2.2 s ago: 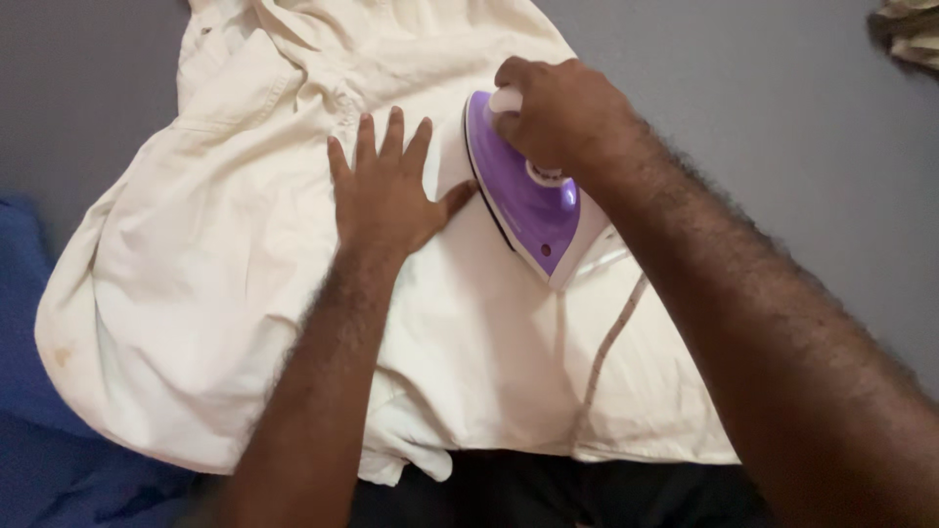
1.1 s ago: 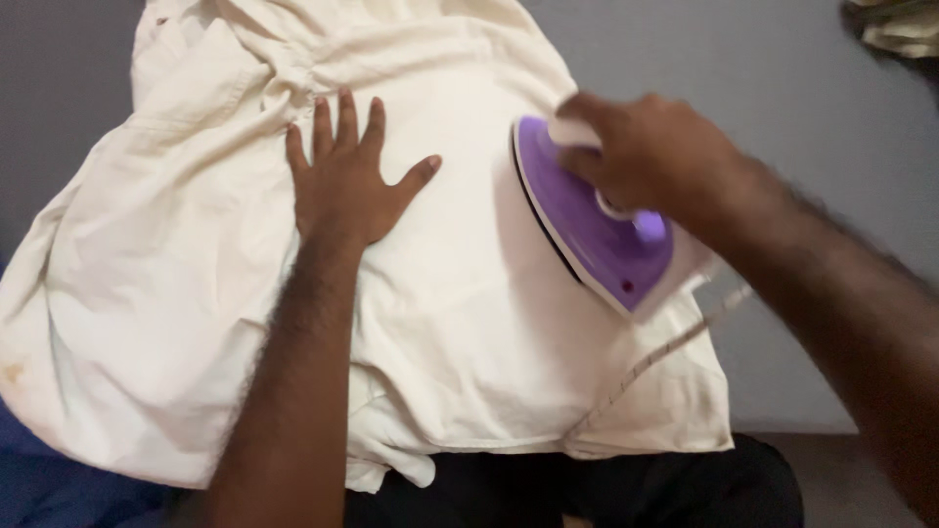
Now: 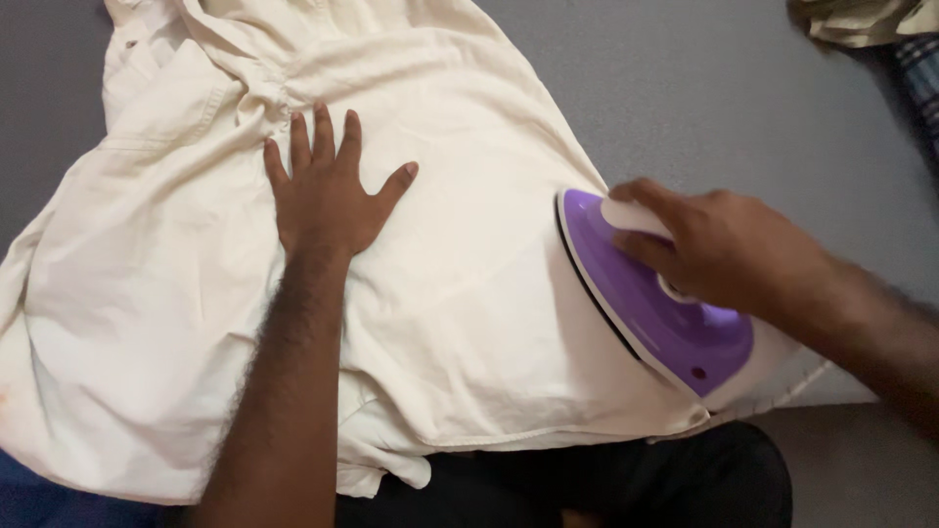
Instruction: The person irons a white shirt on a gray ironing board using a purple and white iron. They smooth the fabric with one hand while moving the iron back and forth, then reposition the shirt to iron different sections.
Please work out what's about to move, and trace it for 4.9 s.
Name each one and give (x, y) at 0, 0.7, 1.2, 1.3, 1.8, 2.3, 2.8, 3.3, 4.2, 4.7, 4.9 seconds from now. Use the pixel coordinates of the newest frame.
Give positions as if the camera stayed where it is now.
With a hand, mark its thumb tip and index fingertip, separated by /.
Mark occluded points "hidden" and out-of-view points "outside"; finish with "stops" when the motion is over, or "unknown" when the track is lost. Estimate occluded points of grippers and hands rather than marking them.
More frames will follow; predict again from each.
purple and white iron: (668, 293) (574, 196) (567, 182) (570, 184) (571, 214) (573, 223) (467, 165) (530, 153) (629, 288) (521, 161) (518, 164)
left hand: (414, 172)/(347, 114) (413, 175)/(345, 116) (613, 371)/(587, 326) (726, 437)/(659, 334) (608, 519)/(596, 489) (446, 186)/(399, 111) (409, 187)/(359, 115) (389, 168)/(353, 116) (380, 167)/(340, 117) stops
right hand: (621, 249)/(619, 202) (527, 139)/(537, 94) (525, 123)/(542, 75) (526, 130)/(545, 84) (529, 156)/(544, 109) (522, 165)/(536, 121) (420, 110)/(427, 70) (480, 102)/(493, 56) (583, 245)/(584, 201) (473, 111)/(489, 66) (472, 113)/(487, 67)

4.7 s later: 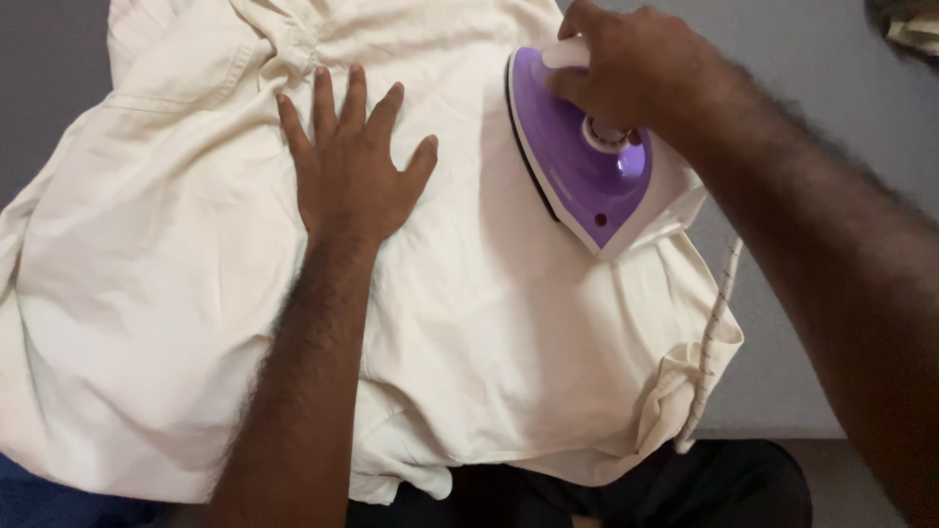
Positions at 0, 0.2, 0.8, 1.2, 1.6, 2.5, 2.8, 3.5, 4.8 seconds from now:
purple and white iron: (599, 150) (593, 153) (731, 362) (779, 455) (790, 480) (437, 307) (441, 202) (551, 156) (665, 258)
left hand: (432, 145)/(393, 86) (427, 144)/(390, 88) (419, 142)/(390, 101) (422, 138)/(391, 99) (413, 137)/(388, 102) (374, 129)/(380, 95) (364, 126)/(372, 86) (363, 124)/(368, 85) (351, 126)/(354, 86)
right hand: (553, 85)/(574, 34) (550, 88)/(571, 35) (652, 302)/(648, 243) (726, 409)/(720, 336) (745, 438)/(719, 359) (428, 220)/(441, 165) (412, 113)/(424, 67) (521, 83)/(530, 35) (612, 190)/(610, 142)

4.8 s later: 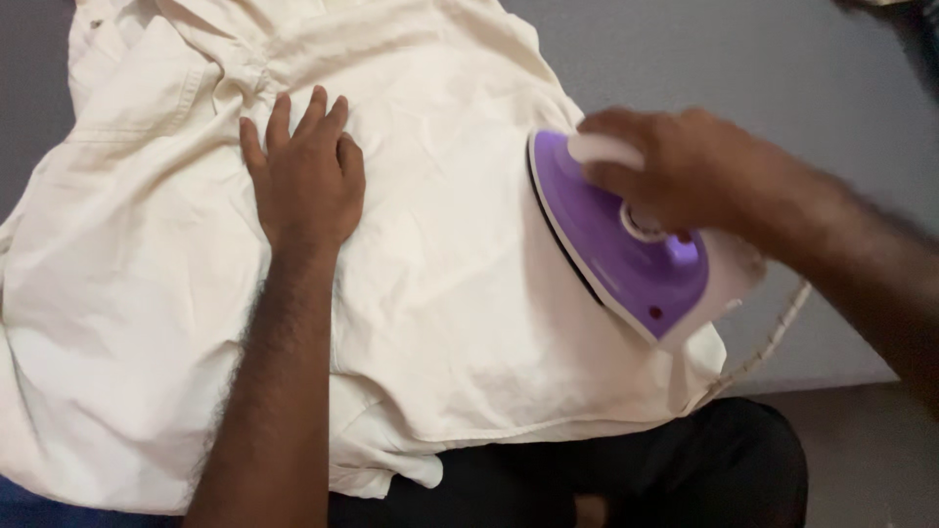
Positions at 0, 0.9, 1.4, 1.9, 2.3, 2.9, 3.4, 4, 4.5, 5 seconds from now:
purple and white iron: (643, 232) (679, 322) (855, 419) outside (905, 184) (883, 194) stops
white button-up shirt: (345, 252) (345, 252) (345, 252) (345, 252) (368, 200) (399, 205) (381, 204) (394, 147) (411, 101) (374, 88)
left hand: (344, 142)/(342, 105) (350, 140)/(352, 114) (361, 149)/(363, 128) (293, 130)/(270, 97) (228, 128)/(168, 96) (578, 227)/(557, 190) (268, 132)/(225, 91) (255, 61)/outside outside (154, 1)/outside
right hand: (593, 177)/(587, 133) (619, 268)/(611, 220) (815, 335)/(807, 289) (920, 205)/(933, 158) (833, 260)/(836, 213) (625, 167)/(634, 128) (593, 139)/(575, 142) (562, 131)/(550, 57) outside (476, 41)/outside

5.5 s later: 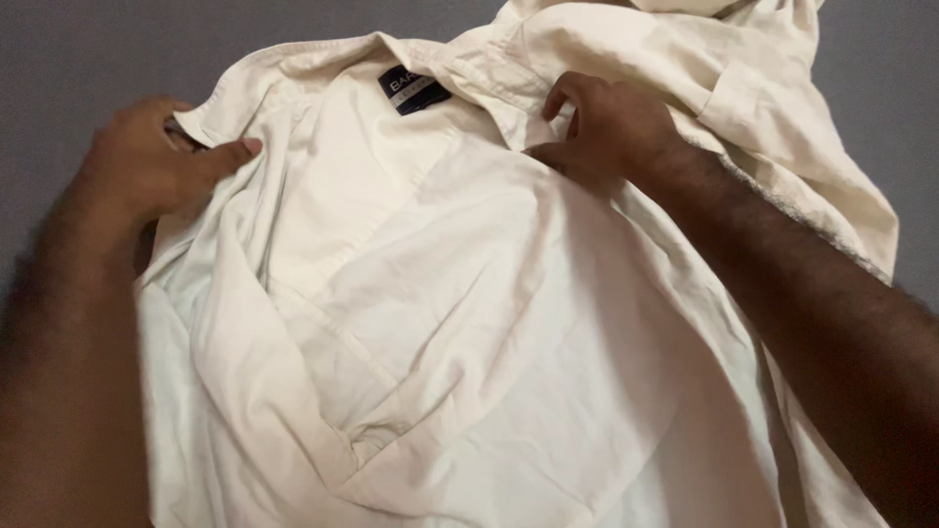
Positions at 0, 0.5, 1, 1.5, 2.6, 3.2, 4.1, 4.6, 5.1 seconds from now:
white button-up shirt: (491, 286) (468, 273) (521, 288) (629, 283) (554, 234) (543, 244) (537, 244) (533, 244) (521, 239)
left hand: (246, 157)/(184, 124) (199, 85)/(150, 88) (271, 179)/(261, 193) outside (263, 65)/(235, 75) (329, 122)/(330, 75) (351, 159)/(361, 129) (372, 50)/(370, 43) (448, 58)/(424, 50)
right hand: (533, 156)/(555, 121) (603, 44)/(613, 32) (526, 80)/(529, 31) (521, 370)/(540, 301) (728, 373)/(705, 351) (687, 353)/(699, 319) (725, 333)/(737, 307) (781, 366)/(776, 334) (638, 407)/(630, 358)

